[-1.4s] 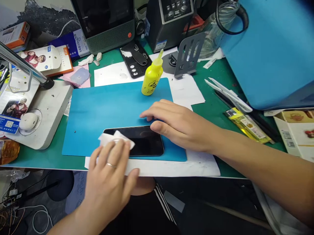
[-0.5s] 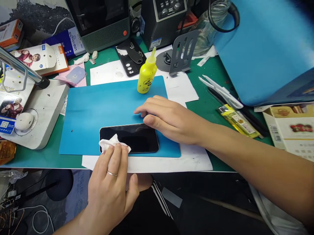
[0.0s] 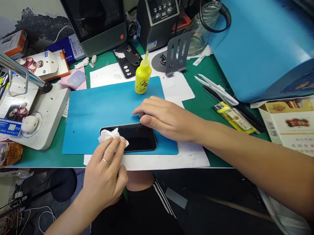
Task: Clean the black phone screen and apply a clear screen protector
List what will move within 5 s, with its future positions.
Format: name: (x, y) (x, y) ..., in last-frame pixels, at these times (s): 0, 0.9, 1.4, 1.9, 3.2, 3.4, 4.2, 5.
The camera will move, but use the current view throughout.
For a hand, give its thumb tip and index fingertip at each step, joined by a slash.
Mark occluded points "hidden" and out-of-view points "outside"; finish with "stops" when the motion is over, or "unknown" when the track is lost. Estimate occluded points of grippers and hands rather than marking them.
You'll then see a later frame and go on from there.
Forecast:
white cleaning wipe: (112, 137) (119, 139) (116, 138) (113, 136) (122, 139) (129, 139) (141, 127) (107, 127)
left hand: (118, 162)/(125, 142) (112, 162)/(131, 148) (111, 162)/(129, 148) (109, 159)/(127, 143) (115, 165)/(135, 150) (123, 164)/(143, 149) (151, 158)/(157, 134) (113, 158)/(115, 134)
right hand: (138, 122)/(132, 120) (139, 119)/(134, 122) (138, 118)/(133, 122) (139, 118)/(134, 122) (138, 119)/(133, 121) (138, 118)/(132, 121) (143, 115)/(130, 114) (146, 117)/(129, 112)

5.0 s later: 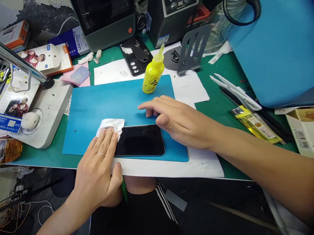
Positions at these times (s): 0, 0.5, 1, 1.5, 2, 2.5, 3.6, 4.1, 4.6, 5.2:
white cleaning wipe: (111, 128) (151, 127) (116, 137) (114, 146) (142, 145) (97, 145) (90, 136) (86, 133) (137, 132) (144, 133)
black smartphone: (136, 141) (136, 141) (136, 141) (136, 141) (136, 141) (136, 141) (123, 134) stops
left hand: (115, 161)/(119, 135) (165, 166)/(163, 134) (124, 170)/(125, 146) (118, 174)/(121, 155) (147, 180)/(147, 155) (84, 151)/(95, 150) (104, 146)/(105, 121) (89, 141)/(92, 126) (154, 172)/(146, 135) (158, 170)/(155, 139)
right hand: (158, 120)/(135, 112) (167, 113)/(136, 107) (163, 117)/(137, 111) (159, 121)/(136, 114) (166, 124)/(140, 116) (152, 126)/(138, 111) (130, 145)/(120, 120) (139, 106)/(134, 113) (138, 104)/(135, 115) (137, 109)/(136, 116)

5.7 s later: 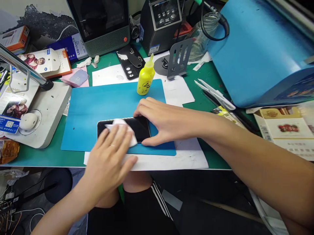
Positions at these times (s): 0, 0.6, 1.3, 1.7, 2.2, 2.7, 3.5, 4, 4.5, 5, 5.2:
white cleaning wipe: (122, 131) (122, 124) (130, 120) (84, 138) (77, 141) (87, 140) stops
black smartphone: (128, 130) (128, 131) (120, 133) (122, 134) (111, 135) (113, 136) stops
left hand: (136, 154)/(134, 131) (131, 144)/(128, 122) (166, 151)/(146, 122) (87, 141)/(97, 139) (100, 163)/(92, 119) (89, 135)/(96, 133) (106, 147)/(103, 125) stops
right hand: (141, 141)/(137, 123) (141, 143)/(129, 114) (141, 146)/(126, 112) (126, 138)/(123, 116) (96, 159)/(104, 129) (91, 159)/(103, 128) (93, 160)/(102, 126) (97, 158)/(101, 125) stops

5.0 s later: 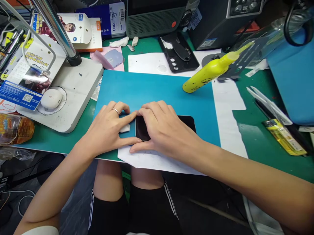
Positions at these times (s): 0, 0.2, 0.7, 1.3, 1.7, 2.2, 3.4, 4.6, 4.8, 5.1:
white cleaning wipe: (125, 129) (125, 129) (125, 129) (125, 129) (125, 129) (125, 129) (126, 128) (214, 108) (230, 95) (214, 104)
black smartphone: (146, 130) (146, 130) (147, 130) (161, 126) (169, 126) (172, 125) (182, 127) stops
clear screen protector: hidden hidden hidden hidden (166, 125) (166, 122) (165, 97) (164, 100) stops
left hand: (143, 140)/(139, 114) (144, 140)/(139, 114) (142, 137)/(139, 114) (142, 137)/(139, 111) (138, 136)/(142, 108) (138, 132)/(138, 109) (131, 125)/(126, 116) (215, 101)/(200, 103) (234, 96)/(212, 97) (224, 85)/(211, 94)
right hand: (127, 151)/(137, 116) (127, 150)/(137, 116) (128, 148)/(136, 116) (144, 136)/(145, 102) (199, 105)/(182, 103) (205, 104)/(184, 103) (206, 92)/(187, 86) (205, 121)/(194, 104) (216, 107)/(202, 111) (219, 107)/(198, 115)

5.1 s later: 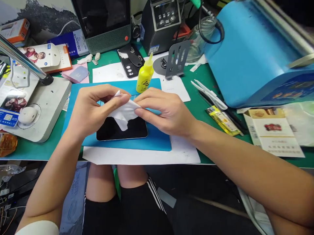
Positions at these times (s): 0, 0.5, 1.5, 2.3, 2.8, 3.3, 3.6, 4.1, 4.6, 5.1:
white cleaning wipe: (123, 111) (118, 114) (113, 139) (113, 137) (121, 135) (136, 137) (139, 126) (111, 130) (111, 141) (109, 138)
left hand: (129, 97)/(129, 103) (114, 107)/(113, 109) (140, 168)/(121, 130) (143, 168)/(118, 131) (147, 167)/(127, 130) (161, 170)/(139, 131) (164, 155)/(140, 121) (134, 151)/(117, 125) (131, 162)/(120, 133) (121, 155)/(118, 132)
right hand: (136, 111)/(131, 118) (135, 113)/(128, 116) (129, 115)/(129, 119) (135, 101)/(152, 122) (135, 99)/(148, 124) unknown

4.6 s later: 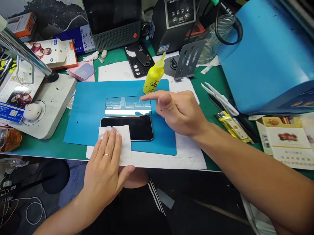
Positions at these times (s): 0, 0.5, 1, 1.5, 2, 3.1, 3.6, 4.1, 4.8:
white cleaning wipe: (115, 142) (113, 138) (119, 139) (118, 138) (126, 136) (117, 142) (115, 143) (117, 131) (105, 136)
left hand: (135, 163)/(124, 133) (125, 156)/(122, 132) (132, 156)/(133, 135) (129, 155)/(129, 133) (143, 158)/(140, 135) (135, 163)/(123, 137) (137, 156)/(119, 130) (138, 149)/(119, 125) (117, 153)/(107, 129)
right hand: (159, 95)/(139, 106) (143, 137)/(141, 118) (146, 142)/(141, 117) (148, 142)/(142, 117) (148, 140)/(142, 116) (142, 147)/(145, 125) (143, 144)/(145, 124) stops

